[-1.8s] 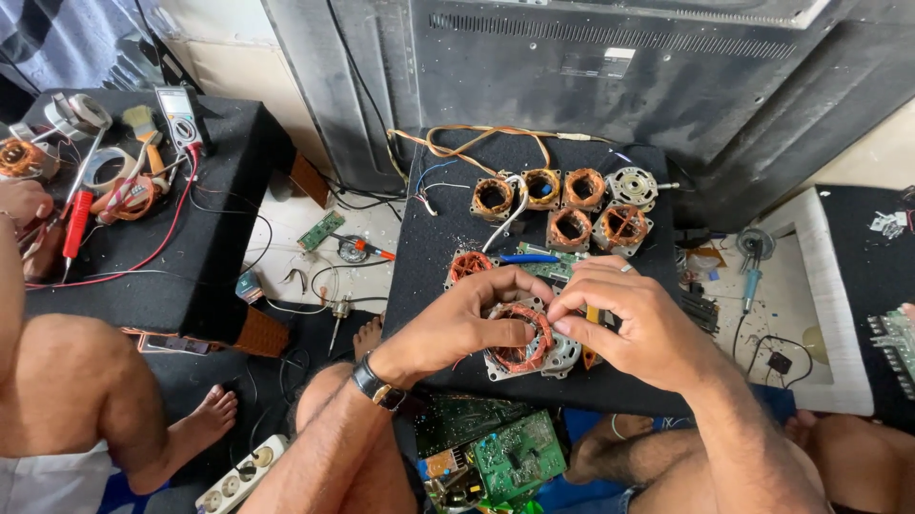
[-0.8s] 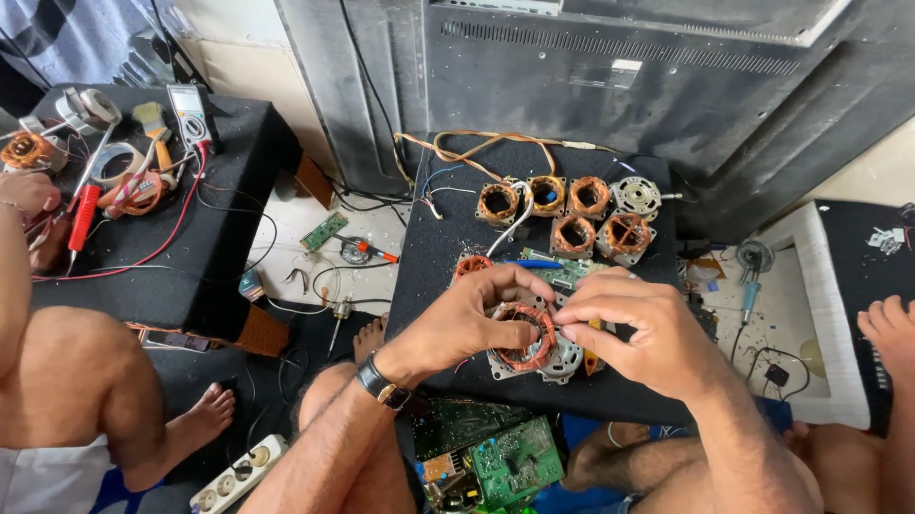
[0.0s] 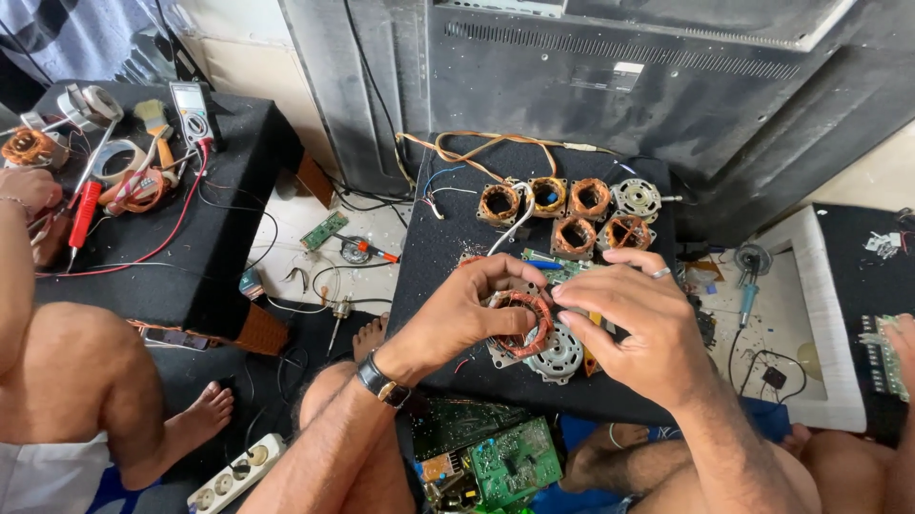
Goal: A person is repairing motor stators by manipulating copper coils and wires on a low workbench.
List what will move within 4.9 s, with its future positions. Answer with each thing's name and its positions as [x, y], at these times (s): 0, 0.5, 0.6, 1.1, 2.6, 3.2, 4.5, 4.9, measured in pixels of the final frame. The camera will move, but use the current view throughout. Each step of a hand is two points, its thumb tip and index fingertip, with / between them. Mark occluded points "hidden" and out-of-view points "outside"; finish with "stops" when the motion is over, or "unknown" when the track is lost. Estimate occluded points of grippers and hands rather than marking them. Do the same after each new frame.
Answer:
motor stator with reddish copper windings: [518, 326] [518, 328] [516, 329] [516, 331] [519, 329] [522, 329] [515, 313] [482, 274]
left hand: [534, 325]/[544, 281] [533, 326]/[545, 283] [533, 326]/[544, 283] [532, 331]/[544, 287] [537, 329]/[541, 284] [536, 327]/[543, 285] [525, 309]/[533, 272] [492, 268]/[494, 231]
right hand: [566, 309]/[555, 298] [570, 301]/[557, 307] [568, 305]/[553, 307] [565, 304]/[555, 306] [554, 315]/[544, 314] [577, 313]/[560, 307] [548, 336]/[542, 329] [609, 330]/[596, 330]

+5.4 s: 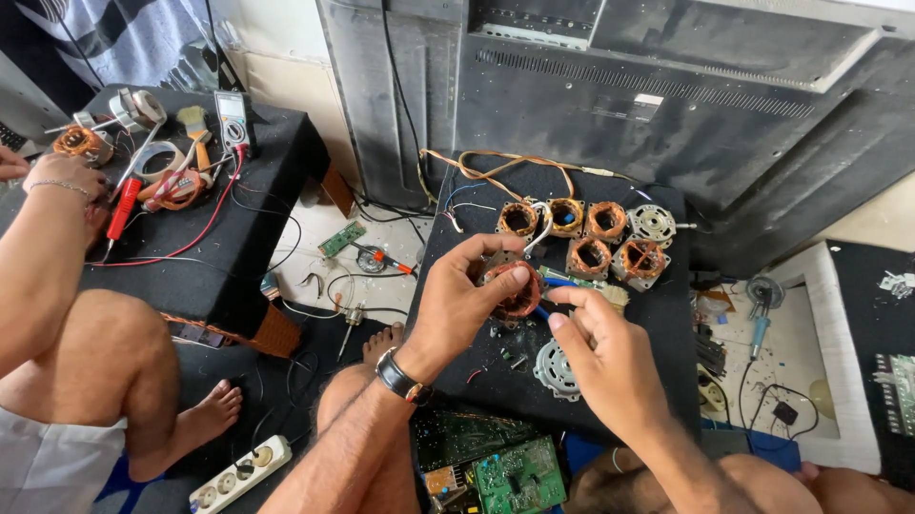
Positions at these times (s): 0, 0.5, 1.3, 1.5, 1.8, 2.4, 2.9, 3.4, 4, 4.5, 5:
motor stator with reddish copper windings: [510, 290] [513, 292] [541, 287] [539, 287] [532, 291] [530, 291] [523, 303] [521, 299] [525, 289] [509, 257] [508, 258]
left hand: [522, 278]/[521, 248] [525, 278]/[523, 252] [533, 299]/[525, 248] [529, 302]/[522, 253] [527, 307]/[520, 257] [527, 315]/[527, 260] [522, 322]/[534, 271] [525, 318]/[532, 258] [534, 306]/[527, 251] [521, 266]/[495, 217] [512, 263]/[493, 225]
right hand: [558, 325]/[549, 300] [511, 350]/[544, 363] [543, 317]/[578, 352] [543, 318]/[574, 351] [539, 319]/[571, 350] [541, 321]/[572, 347] [538, 333]/[573, 358] [542, 327]/[577, 348] [563, 317]/[562, 334] [559, 314]/[553, 324] [556, 325]/[549, 331]

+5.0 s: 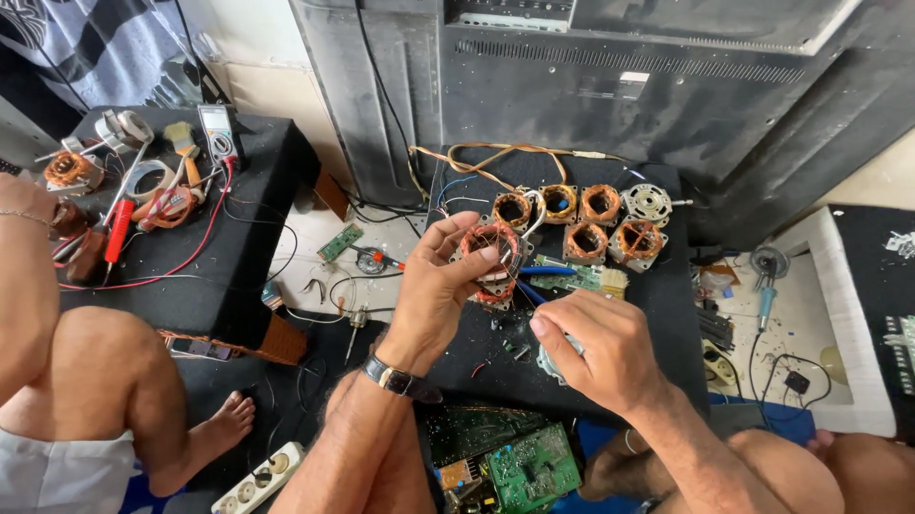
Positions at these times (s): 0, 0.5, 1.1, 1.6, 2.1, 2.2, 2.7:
motor stator with reddish copper windings: [489, 251] [488, 259] [493, 257] [495, 257] [501, 259] [501, 259] [513, 266]
left hand: [492, 255]/[472, 220] [495, 262]/[473, 224] [504, 261]/[478, 221] [501, 261]/[479, 220] [505, 260]/[486, 220] [506, 261]/[488, 219] [516, 275]/[504, 227]
right hand: [537, 314]/[532, 320] [553, 304]/[543, 288] [605, 265]/[605, 250] [557, 302]/[546, 306] [554, 309]/[547, 324] [556, 308]/[549, 322] [553, 306]/[554, 318]

